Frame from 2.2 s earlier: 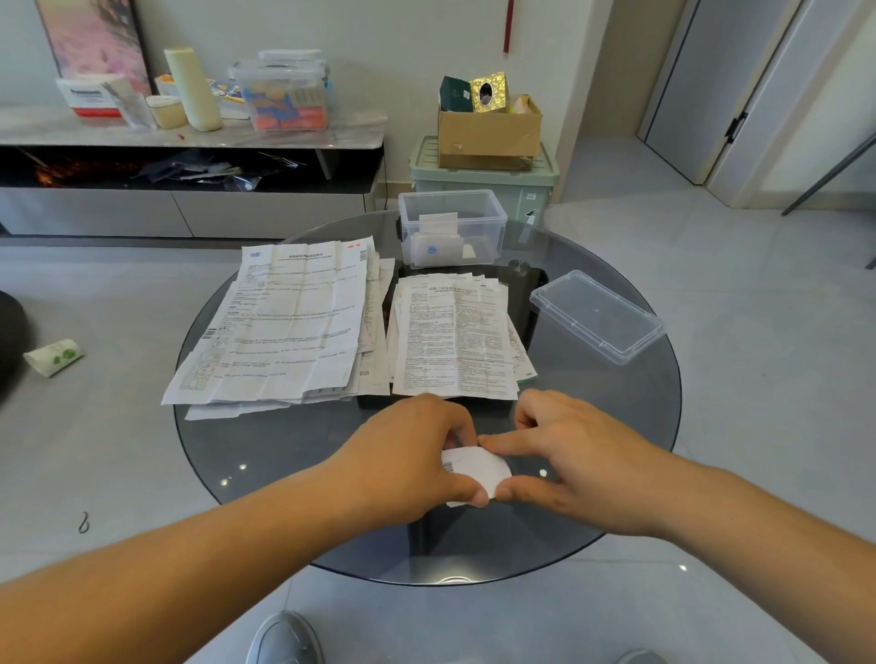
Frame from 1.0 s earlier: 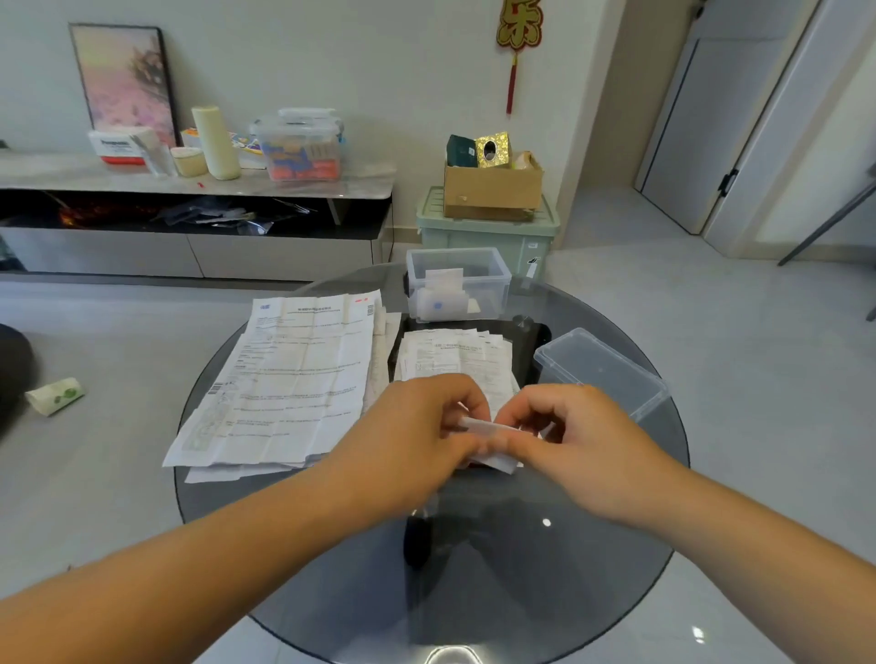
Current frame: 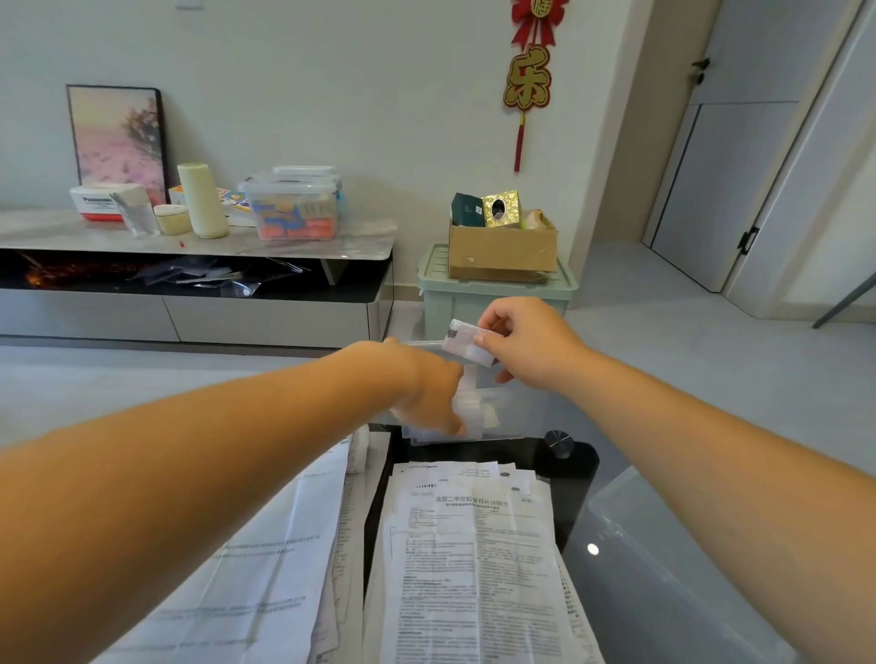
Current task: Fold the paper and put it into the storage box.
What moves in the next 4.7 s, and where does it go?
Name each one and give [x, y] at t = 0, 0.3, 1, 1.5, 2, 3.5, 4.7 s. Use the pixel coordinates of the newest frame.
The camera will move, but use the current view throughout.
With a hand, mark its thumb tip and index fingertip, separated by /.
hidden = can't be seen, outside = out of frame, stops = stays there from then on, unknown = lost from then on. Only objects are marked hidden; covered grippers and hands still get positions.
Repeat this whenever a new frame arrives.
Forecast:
small folded white paper: [471, 342] [457, 346] [456, 349] [449, 350] [451, 363] hidden hidden
left hand: [469, 421]/[445, 387] [461, 428]/[442, 389] [458, 423]/[443, 397] [453, 424]/[452, 389] [451, 427]/[442, 391] [457, 424]/[451, 344] outside/[500, 651]
right hand: [478, 334]/[478, 340] [469, 338]/[472, 347] [467, 344]/[474, 351] [460, 350]/[460, 356] [481, 360]/[468, 384] [468, 346]/[438, 347] outside

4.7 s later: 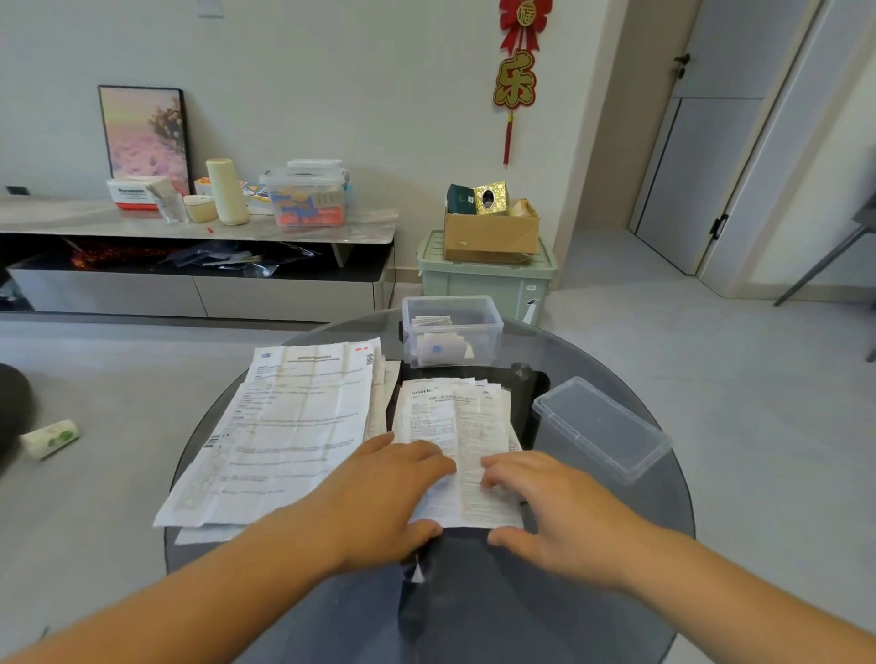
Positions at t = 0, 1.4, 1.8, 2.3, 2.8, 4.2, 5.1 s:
printed leaflet with blue logo: [458, 449] [479, 552] [476, 556] [472, 571] [462, 604] [468, 589] [447, 628]
left hand: [451, 516]/[467, 455] [441, 586]/[423, 581] [449, 578]/[426, 502] [461, 618]/[461, 554] [468, 657]/[443, 532] [467, 632]/[402, 582] [458, 627]/[430, 590]
right hand: [481, 533]/[474, 480] [492, 611]/[497, 596] [500, 576]/[531, 484] [460, 619]/[478, 560] [497, 620]/[475, 599] [464, 627]/[476, 534] [472, 655]/[452, 608]

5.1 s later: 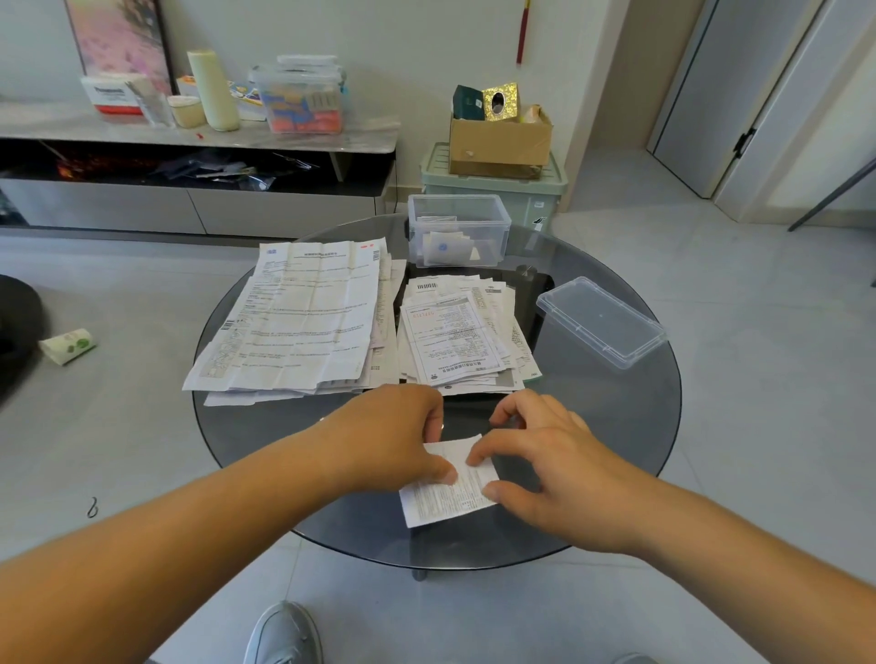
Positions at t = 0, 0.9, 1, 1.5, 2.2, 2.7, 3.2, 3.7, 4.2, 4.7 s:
printed leaflet with blue logo: [452, 483] [464, 465] [466, 462] [465, 459] [486, 279] [458, 192] [450, 196] [456, 214] hidden hidden
left hand: [463, 468]/[439, 438] [462, 488]/[447, 489] [462, 466]/[424, 484] [467, 474]/[449, 432] [465, 297]/[451, 257] [447, 249]/[437, 216] [444, 251]/[445, 223] [444, 247]/[449, 213] [445, 249]/[450, 213] [449, 242]/[451, 189]
right hand: [476, 485]/[458, 454] [460, 498]/[460, 481] [470, 467]/[471, 471] [463, 470]/[467, 422] [500, 269]/[494, 286] [472, 182]/[467, 202] [464, 190]/[468, 206] [466, 205]/[456, 207] [469, 197]/[452, 206] [471, 195]/[453, 194]

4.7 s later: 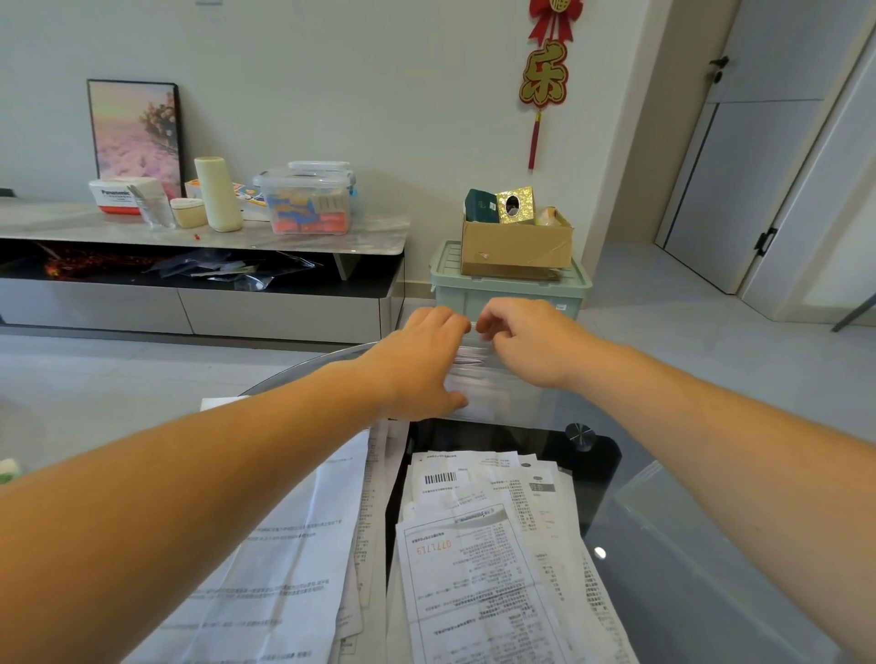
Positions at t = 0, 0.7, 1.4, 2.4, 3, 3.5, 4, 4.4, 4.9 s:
white printed receipt with red number: [475, 589] [485, 624] outside outside outside outside outside outside outside
left hand: [470, 398]/[472, 322] outside/[516, 632] outside outside outside outside outside outside outside
right hand: [501, 332]/[475, 328] outside outside outside outside outside unknown

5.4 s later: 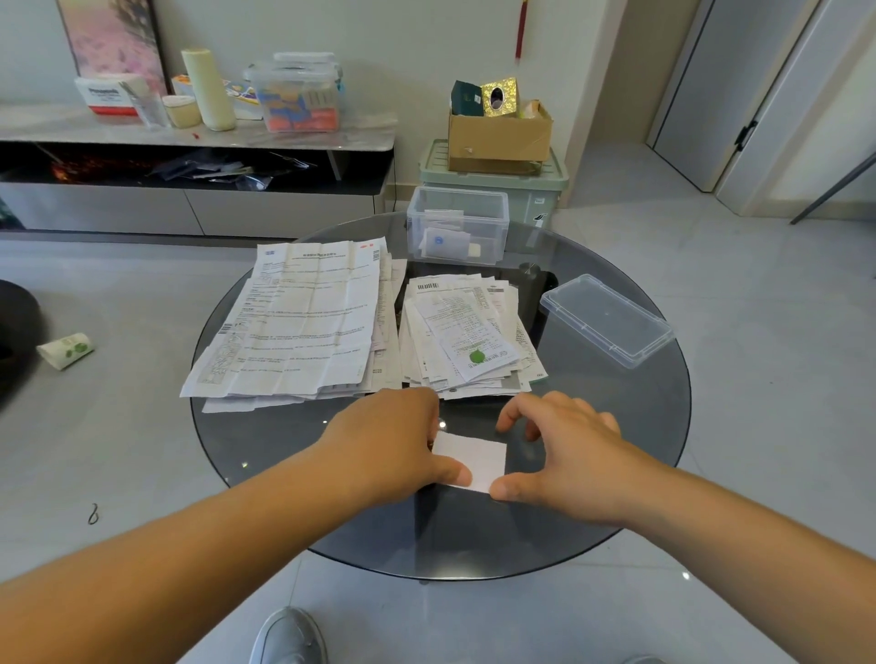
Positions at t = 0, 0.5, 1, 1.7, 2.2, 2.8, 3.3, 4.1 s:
white printed receipt with red number: [469, 461] [461, 482] [486, 261] [449, 195] [455, 209] hidden hidden hidden
left hand: [471, 473]/[432, 437] [481, 507]/[455, 453] [466, 287]/[453, 253] [449, 256]/[452, 216] [449, 254]/[453, 218] [446, 250]/[453, 203] [448, 248]/[456, 202] [477, 385]/[476, 340]
right hand: [482, 483]/[494, 424] [471, 485]/[466, 451] [502, 263]/[508, 264] [458, 185]/[457, 192] [457, 198]/[453, 201] [469, 188]/[453, 193] [467, 189]/[455, 196] [487, 373]/[472, 359]

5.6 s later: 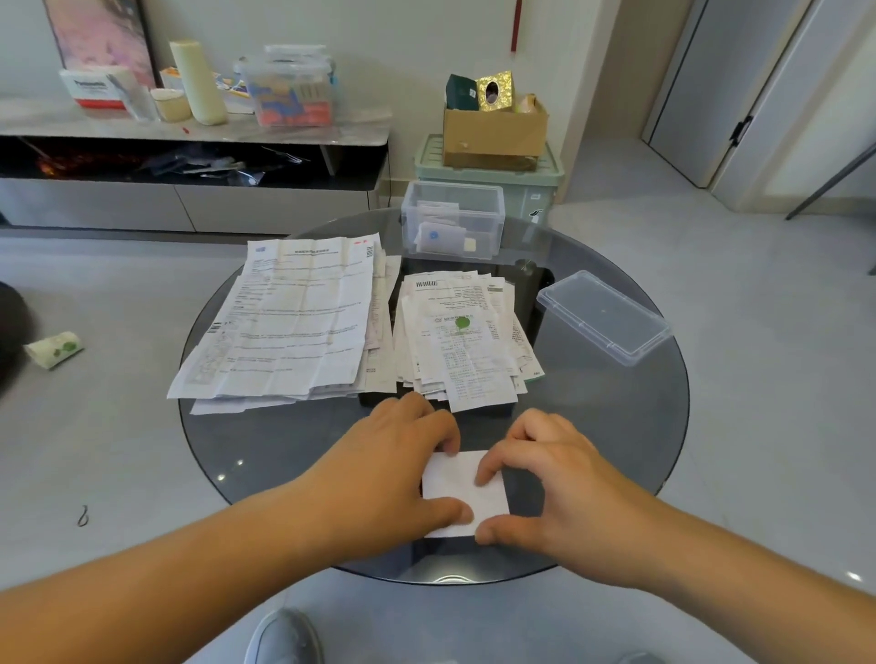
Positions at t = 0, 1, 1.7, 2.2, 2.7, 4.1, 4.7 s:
white receipt with green sticker: [464, 493] [470, 510] [487, 472] [480, 480] [484, 485] [566, 431] [603, 407]
narrow receipt with green sticker: [471, 357] [471, 357] [471, 357] [471, 357] [471, 357] [471, 357] [469, 430]
left hand: [480, 509]/[471, 449] [476, 516]/[460, 458] [488, 463]/[489, 436] [469, 470]/[471, 433] [484, 511]/[439, 502] [501, 450]/[492, 417] [477, 515]/[492, 488]
right hand: [465, 533]/[469, 477] [486, 492]/[478, 468] [497, 442]/[497, 441] [471, 519]/[477, 492] [479, 492]/[486, 467] [574, 469]/[559, 455] [518, 508]/[502, 438]

